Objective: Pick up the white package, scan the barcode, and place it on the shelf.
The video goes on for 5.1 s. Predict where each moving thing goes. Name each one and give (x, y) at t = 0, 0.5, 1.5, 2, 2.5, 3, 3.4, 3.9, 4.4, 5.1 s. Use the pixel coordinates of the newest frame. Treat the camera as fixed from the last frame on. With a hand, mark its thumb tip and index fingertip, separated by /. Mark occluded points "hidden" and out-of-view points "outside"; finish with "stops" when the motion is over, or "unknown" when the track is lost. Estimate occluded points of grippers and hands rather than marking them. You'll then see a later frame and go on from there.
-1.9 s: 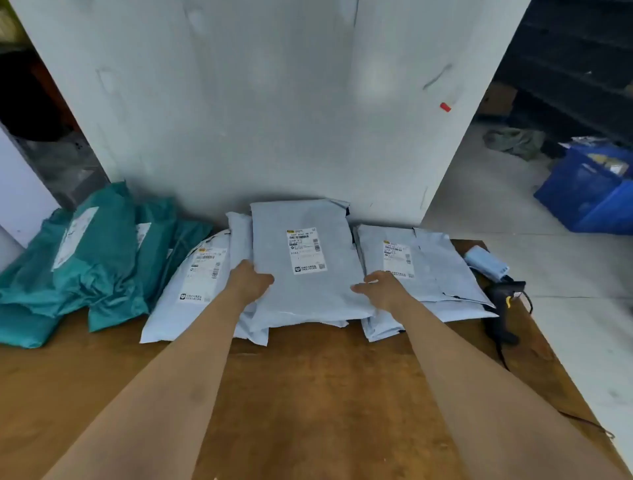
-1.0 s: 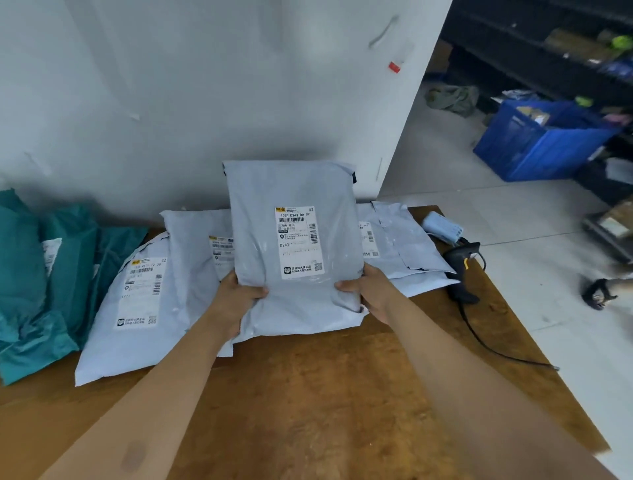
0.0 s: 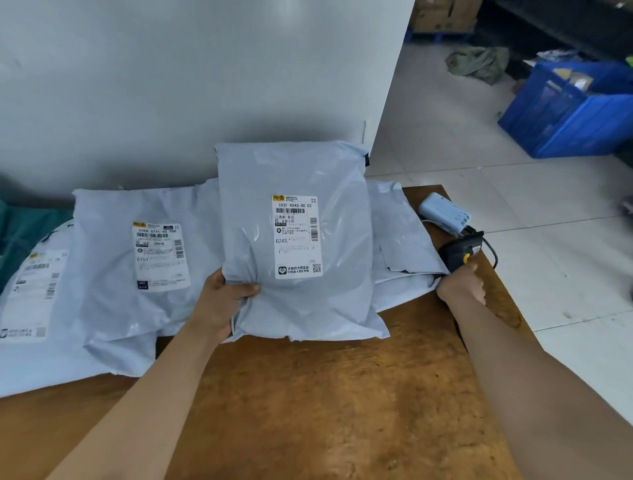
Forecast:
white mailer package: (297, 240) (269, 236) (205, 339) (207, 341) (199, 301) (178, 267) (236, 254) (623, 358) outside outside
black barcode scanner: (459, 257) (431, 258) outside outside (278, 397) (281, 366) (290, 402) stops
left hand: (260, 291)/(258, 269) (211, 299)/(212, 274) (118, 455)/(117, 424) (116, 457)/(112, 423) (101, 412)/(100, 387) (53, 381)/(60, 352) (136, 340)/(144, 315) (597, 449)/(581, 382) outside outside
right hand: (441, 285)/(468, 273) (421, 286)/(431, 271) outside outside (257, 436)/(284, 389) (280, 410)/(295, 363) (306, 347)/(305, 334) outside unknown

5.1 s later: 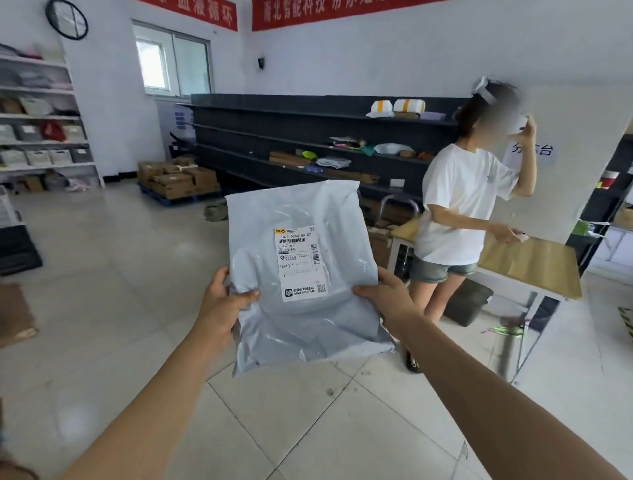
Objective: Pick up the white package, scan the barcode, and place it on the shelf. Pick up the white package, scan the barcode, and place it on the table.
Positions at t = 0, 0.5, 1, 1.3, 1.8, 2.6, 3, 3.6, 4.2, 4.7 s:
white mailer package: (305, 274) (209, 229) outside outside outside outside outside outside hidden hidden
left hand: (259, 295)/(248, 271) (184, 238)/(170, 221) (9, 239)/outside outside outside outside outside outside unknown
right hand: (354, 292)/(355, 273) (249, 224)/(244, 215) (78, 219)/(70, 210) outside outside outside outside outside unknown

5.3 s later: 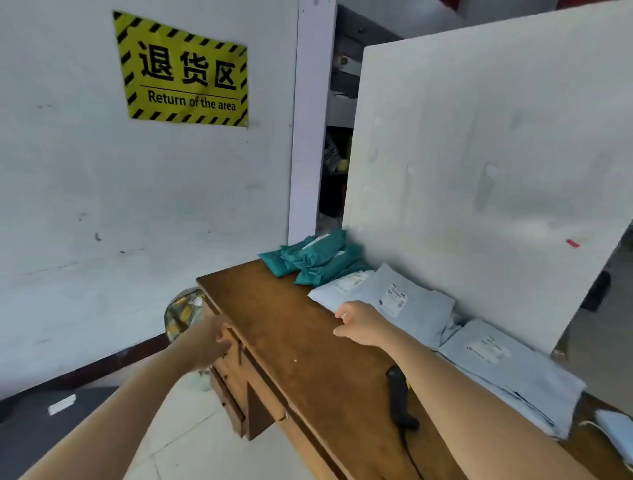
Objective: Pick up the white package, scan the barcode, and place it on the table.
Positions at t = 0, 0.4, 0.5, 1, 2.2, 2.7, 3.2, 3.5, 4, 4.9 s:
white mailer package: (405, 304) (405, 304) (405, 304) (394, 300) (340, 321) (338, 320) (334, 320) (333, 319) (330, 313) (328, 306)
black barcode scanner: (400, 398) (400, 398) (400, 398) (400, 398) (400, 398) (409, 384) (345, 326) (331, 324) stops
left hand: (234, 335)/(236, 323) (307, 275)/(308, 268) (316, 274)/(317, 268) (361, 280)/(358, 281) (310, 318)/(313, 319) (312, 319)/(314, 320) (309, 328)/(312, 329) (307, 332)/(311, 333) stops
right hand: (335, 325)/(335, 313) (384, 306)/(390, 303) (387, 306)/(393, 304) (402, 322)/(419, 323) (363, 356)/(377, 359) (391, 390)/(414, 392) (334, 329)/(338, 326) (323, 320)/(323, 320) stops

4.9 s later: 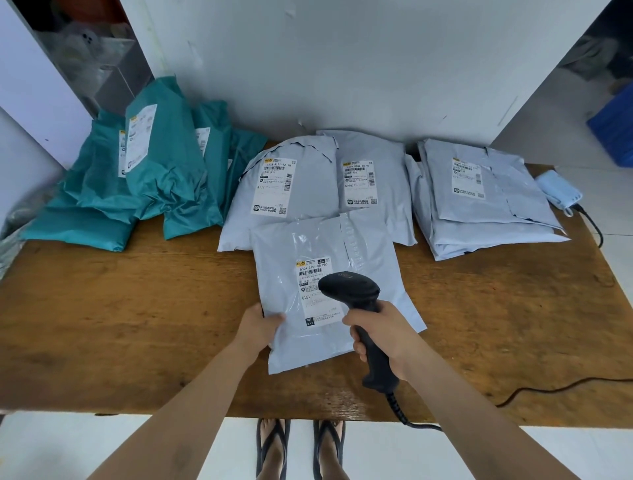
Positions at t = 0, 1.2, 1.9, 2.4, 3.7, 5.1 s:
white mailer package: (331, 289) (194, 311) stops
white mailer package: (283, 188) (288, 189) (294, 191) (312, 286) (314, 284) (202, 299)
black barcode scanner: (366, 322) (368, 271) (365, 264) (369, 308) (343, 318) (355, 315)
left hand: (281, 316)/(279, 306) (272, 216)/(238, 209) (279, 210)/(272, 195) (287, 294)/(262, 296) (298, 299)/(279, 295) (302, 258)/(290, 226)
right hand: (343, 320)/(345, 324) (347, 286)/(355, 290) (345, 278)/(354, 283) (350, 310)/(356, 310) (328, 313)/(332, 316) (344, 301)/(354, 314)

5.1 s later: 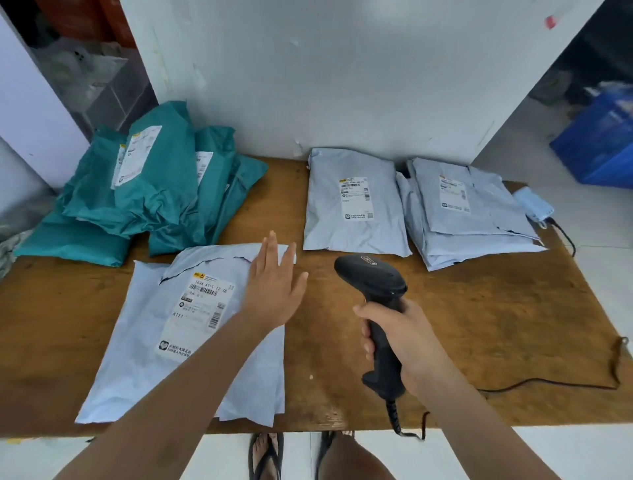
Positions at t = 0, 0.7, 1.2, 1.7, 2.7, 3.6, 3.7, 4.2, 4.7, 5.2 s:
white mailer package: (355, 201) (359, 200) (357, 278) (343, 302) (338, 291) (155, 324) (166, 320) (170, 310) stops
black barcode scanner: (380, 317) (458, 249) (450, 288) (399, 346) (415, 311) (342, 321) (334, 322) (332, 314) (343, 305) (464, 267)
left hand: (308, 270)/(294, 239) (332, 226)/(316, 228) (342, 337)/(335, 323) (322, 331)/(299, 329) (321, 288)/(325, 270) (87, 375)/(80, 357) (98, 378)/(97, 357) (104, 317)/(45, 310) (209, 287)/(177, 254) (377, 220)/(351, 198)
right hand: (356, 308)/(366, 320) (434, 243)/(445, 250) (422, 285)/(429, 288) (374, 337)/(381, 341) (384, 308)/(400, 326) (311, 324)/(328, 334) (304, 327)/(321, 337) (303, 315)/(319, 326) (315, 306)/(330, 318) (447, 261)/(461, 269)

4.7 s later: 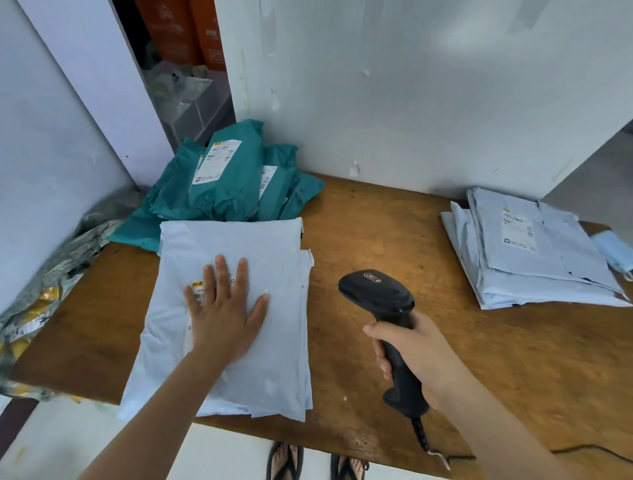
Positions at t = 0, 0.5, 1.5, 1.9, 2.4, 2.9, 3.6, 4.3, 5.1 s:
white mailer package: (534, 238) (534, 238) (464, 299) (440, 316) (437, 319) (436, 321) (437, 321) (437, 321) (362, 350)
black barcode scanner: (391, 332) (529, 312) (617, 326) (520, 355) (490, 369) (491, 376) (487, 373) (484, 368) (468, 363)
left hand: (262, 292)/(237, 258) (432, 248)/(405, 223) (435, 339)/(435, 340) (397, 341)/(387, 353) (393, 354)/(384, 356) (390, 356)/(379, 359) (388, 357)/(381, 359) (386, 355)/(382, 359) (361, 352)/(349, 323)
right hand: (362, 327)/(376, 342) (509, 303)/(525, 314) (577, 314)/(586, 317) (489, 340)/(495, 345) (465, 354)/(459, 353) (464, 359)/(459, 358) (460, 355)/(460, 358) (456, 353)/(460, 357) (439, 349)/(445, 354)

